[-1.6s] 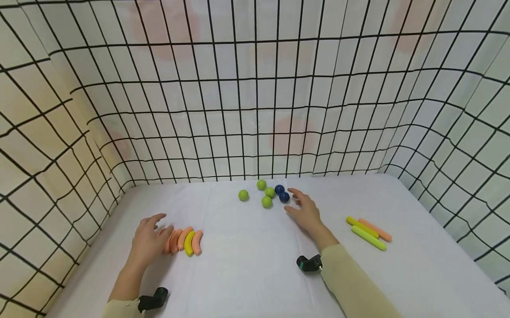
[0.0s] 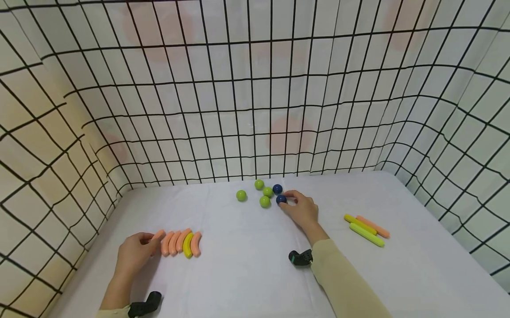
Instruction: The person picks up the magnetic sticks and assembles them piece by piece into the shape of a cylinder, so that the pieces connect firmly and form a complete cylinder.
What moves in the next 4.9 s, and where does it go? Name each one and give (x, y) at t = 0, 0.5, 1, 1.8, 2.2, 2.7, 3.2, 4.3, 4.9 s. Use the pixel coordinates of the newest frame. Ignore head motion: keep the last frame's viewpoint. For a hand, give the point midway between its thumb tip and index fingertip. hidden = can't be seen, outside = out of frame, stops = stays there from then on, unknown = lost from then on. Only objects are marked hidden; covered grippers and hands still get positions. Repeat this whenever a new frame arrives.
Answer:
pink curved magnetic stick: (157, 238) (155, 232) (172, 217) (215, 209) (235, 211) (249, 214) (257, 218) (261, 219) (261, 226)
dark blue magnetic ball: (281, 200) (283, 202) (284, 206) (284, 212) (284, 214) (282, 217) (279, 220) (277, 220) (275, 217)
left hand: (161, 237) (159, 232) (179, 217) (222, 208) (240, 211) (253, 212) (260, 216) (264, 218) (268, 219)
right hand: (285, 198) (287, 199) (287, 204) (288, 210) (288, 213) (285, 216) (281, 219) (280, 219) (279, 215)

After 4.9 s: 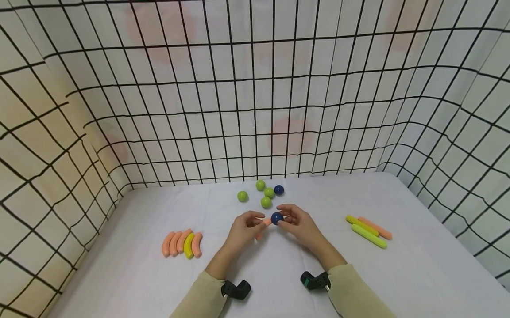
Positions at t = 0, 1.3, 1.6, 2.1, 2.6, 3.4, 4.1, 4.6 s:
pink curved magnetic stick: (262, 227) (272, 224) (277, 219) (279, 217) (285, 216) (288, 216) stops
dark blue magnetic ball: (277, 218) (256, 213) (260, 216) (262, 221) (270, 221) stops
left hand: (269, 220) (264, 212) (266, 216) (268, 221) (267, 221) (261, 216) (235, 203) (206, 204)
right hand: (280, 216) (279, 222) (284, 213) (284, 210) (289, 207) (293, 207) stops

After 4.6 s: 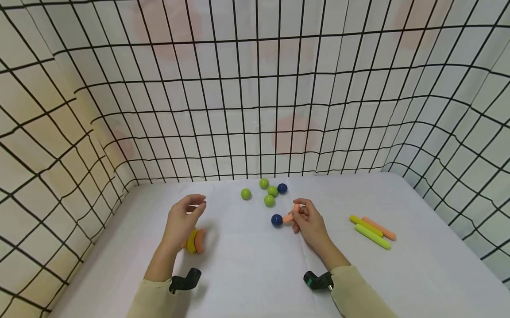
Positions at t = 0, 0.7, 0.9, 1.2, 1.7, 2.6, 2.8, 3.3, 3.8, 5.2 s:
pink curved magnetic stick: (170, 239) (170, 239) (170, 239) (170, 239) (170, 239) (166, 234) (163, 231) (167, 216) (180, 211) (234, 210)
left hand: (210, 201) (179, 210) (178, 218) (180, 226) (179, 229) (173, 224) (169, 219) (169, 203) (180, 198) (237, 198)

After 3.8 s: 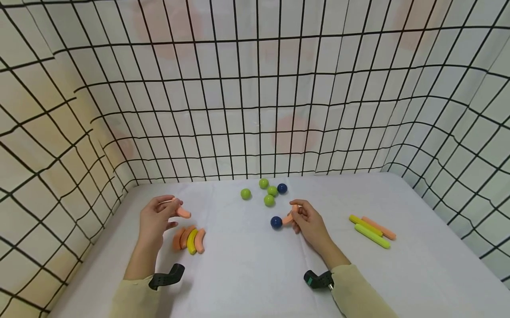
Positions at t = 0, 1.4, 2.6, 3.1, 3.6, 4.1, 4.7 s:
dark blue magnetic ball: (276, 223) (276, 223) (275, 227) (275, 227) (278, 229) (280, 228) (284, 230)
pink curved magnetic stick: (180, 210) (234, 210) (258, 223) (259, 224) (261, 228) (264, 231) (269, 236)
left hand: (180, 198) (237, 198) (261, 211) (261, 212) (262, 218) (262, 222) (265, 230)

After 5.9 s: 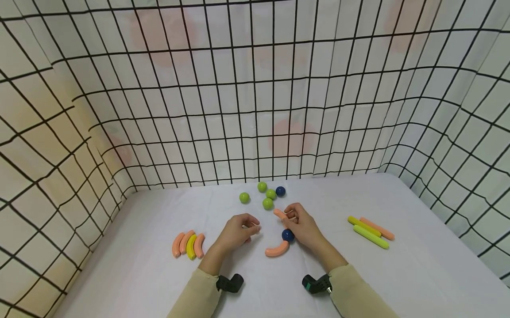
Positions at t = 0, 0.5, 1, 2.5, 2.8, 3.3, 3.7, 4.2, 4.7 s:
green magnetic ball: (245, 198) (245, 198) (245, 198) (245, 202) (249, 207) (255, 216) (258, 220) stops
left hand: (263, 226) (263, 225) (253, 211) (252, 200) (255, 205) (261, 214) (263, 217) stops
right hand: (287, 215) (283, 221) (279, 226) (280, 226) (280, 226) (281, 226) (280, 226) (283, 226) (285, 230)

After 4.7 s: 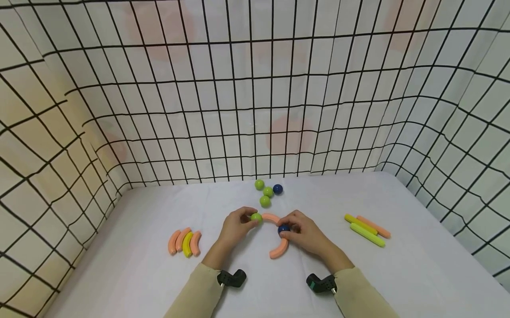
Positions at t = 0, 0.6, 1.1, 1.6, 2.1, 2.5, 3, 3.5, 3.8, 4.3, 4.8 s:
pink curved magnetic stick: (280, 250) (278, 244) (277, 245) (276, 245) (277, 244) (277, 245) (277, 242) stops
green magnetic ball: (265, 201) (265, 201) (265, 201) (265, 201) (265, 201) (265, 201) (265, 201) (265, 201) (263, 201) (260, 199) (247, 205)
left hand: (262, 216) (262, 216) (262, 216) (262, 216) (261, 214) (260, 208) (268, 197) (270, 199) (268, 199) (263, 196) (252, 203)
right hand: (282, 228) (284, 225) (284, 226) (282, 228) (279, 240) (280, 243) (279, 242) stops

